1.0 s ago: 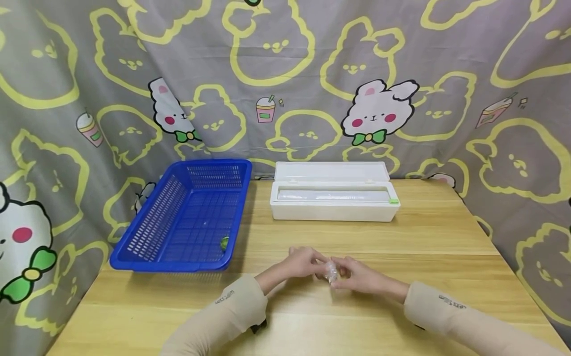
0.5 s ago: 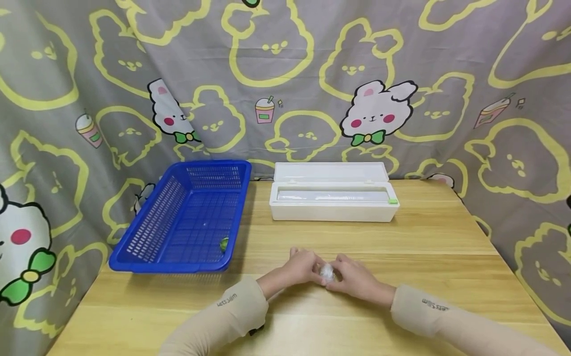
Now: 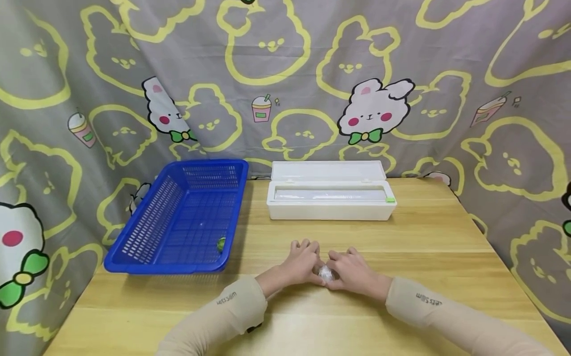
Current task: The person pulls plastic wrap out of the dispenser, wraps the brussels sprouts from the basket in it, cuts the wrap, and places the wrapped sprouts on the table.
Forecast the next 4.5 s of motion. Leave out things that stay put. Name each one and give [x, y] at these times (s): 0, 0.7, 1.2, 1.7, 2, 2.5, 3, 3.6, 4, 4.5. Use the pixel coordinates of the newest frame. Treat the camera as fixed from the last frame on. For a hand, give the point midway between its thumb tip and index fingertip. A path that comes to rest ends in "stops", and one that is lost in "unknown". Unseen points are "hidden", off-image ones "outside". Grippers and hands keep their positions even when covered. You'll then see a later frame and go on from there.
plastic-wrapped brussels sprout: [326, 273] [330, 244] [327, 257] [327, 259] [326, 260] [326, 261] [327, 261] [373, 250] [404, 235] [404, 233]
left hand: [327, 279] [323, 243] [326, 261] [327, 261] [328, 264] [328, 265] [311, 248] [297, 240] [290, 232] [286, 222]
right hand: [328, 281] [330, 250] [331, 258] [329, 259] [329, 263] [329, 264] [326, 265] [372, 252] [403, 238] [404, 233]

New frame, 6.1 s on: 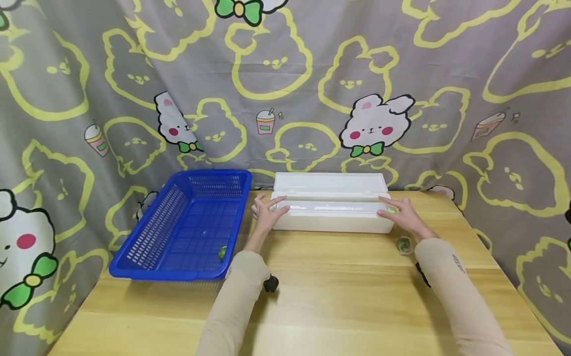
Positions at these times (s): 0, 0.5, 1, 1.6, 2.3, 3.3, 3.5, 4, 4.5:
left hand: [287, 203] [285, 205] [283, 201] [284, 199] [280, 198] [280, 195] [279, 194] [281, 190] [280, 186]
right hand: [381, 205] [379, 210] [379, 201] [384, 200] [383, 195] [385, 192] [386, 191] [388, 189] [389, 186]

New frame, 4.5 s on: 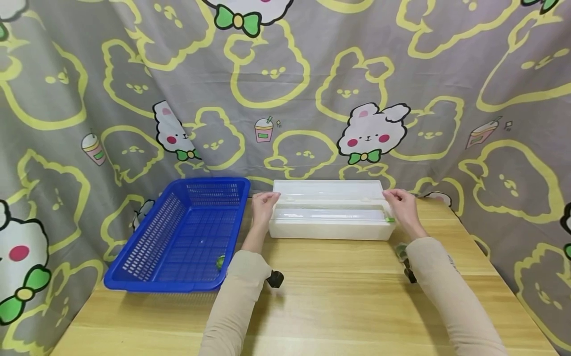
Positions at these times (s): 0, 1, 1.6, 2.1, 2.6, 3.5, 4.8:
sheet of clear plastic wrap: [331, 202] [332, 198] [333, 196] [333, 195] [332, 194] [336, 193] [337, 189]
left hand: [278, 193] [277, 187] [276, 183] [275, 181] [274, 178] [272, 175] [268, 167]
right hand: [386, 193] [392, 185] [394, 180] [396, 177] [398, 171] [406, 170] [415, 161]

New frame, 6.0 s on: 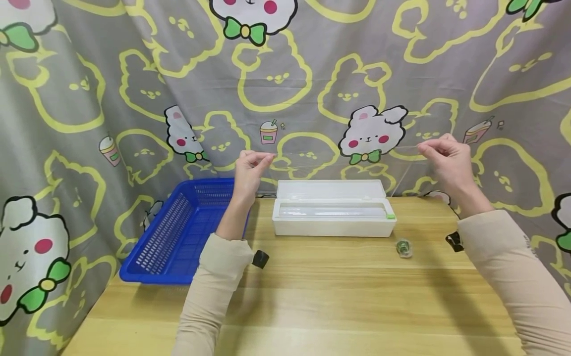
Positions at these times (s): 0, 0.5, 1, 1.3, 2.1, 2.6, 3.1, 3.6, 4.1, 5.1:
sheet of clear plastic wrap: [341, 179] [341, 176] [343, 174] [346, 173] [351, 212] [347, 271] [341, 274] [341, 276] [339, 279] [337, 279]
left hand: [272, 155] [270, 151] [270, 147] [269, 147] [271, 216] [275, 308] [283, 335] [284, 334] [287, 318] [275, 303]
right hand: [420, 145] [426, 139] [432, 135] [439, 136] [459, 219] [444, 327] [415, 349] [414, 349] [399, 320] [402, 319]

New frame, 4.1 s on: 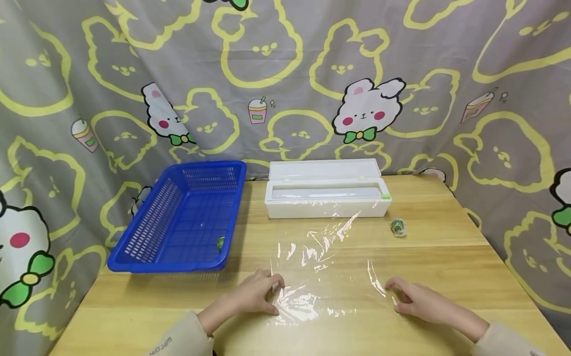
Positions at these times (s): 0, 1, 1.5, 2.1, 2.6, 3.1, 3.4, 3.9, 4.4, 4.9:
green brussels sprout: [220, 242] [220, 242] [220, 242] [220, 242] [220, 242] [220, 242] [220, 242] [220, 240] [219, 224] [243, 216]
left hand: [280, 303] [267, 290] [240, 250] [212, 225] [219, 238] [223, 239] [223, 243] [222, 246] [221, 225] [246, 217]

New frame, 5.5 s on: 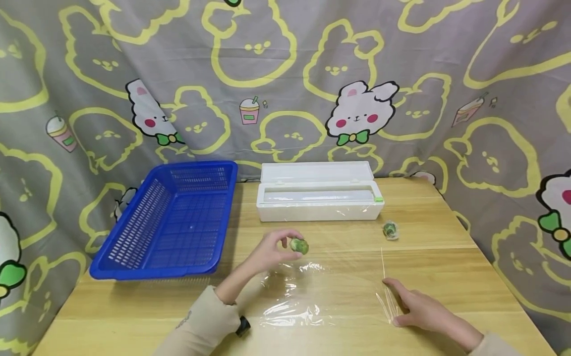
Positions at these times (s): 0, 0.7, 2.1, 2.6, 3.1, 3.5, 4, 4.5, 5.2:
green brussels sprout: [299, 246] [321, 272] [330, 285] [328, 289] stops
left hand: [303, 251] [324, 275] [331, 289] [329, 294] [313, 294] [284, 307] [267, 331] [268, 324] [269, 289]
right hand: [390, 304] [390, 303] [390, 303] [391, 303] [393, 306] [393, 311] [394, 322] [393, 319] [391, 289]

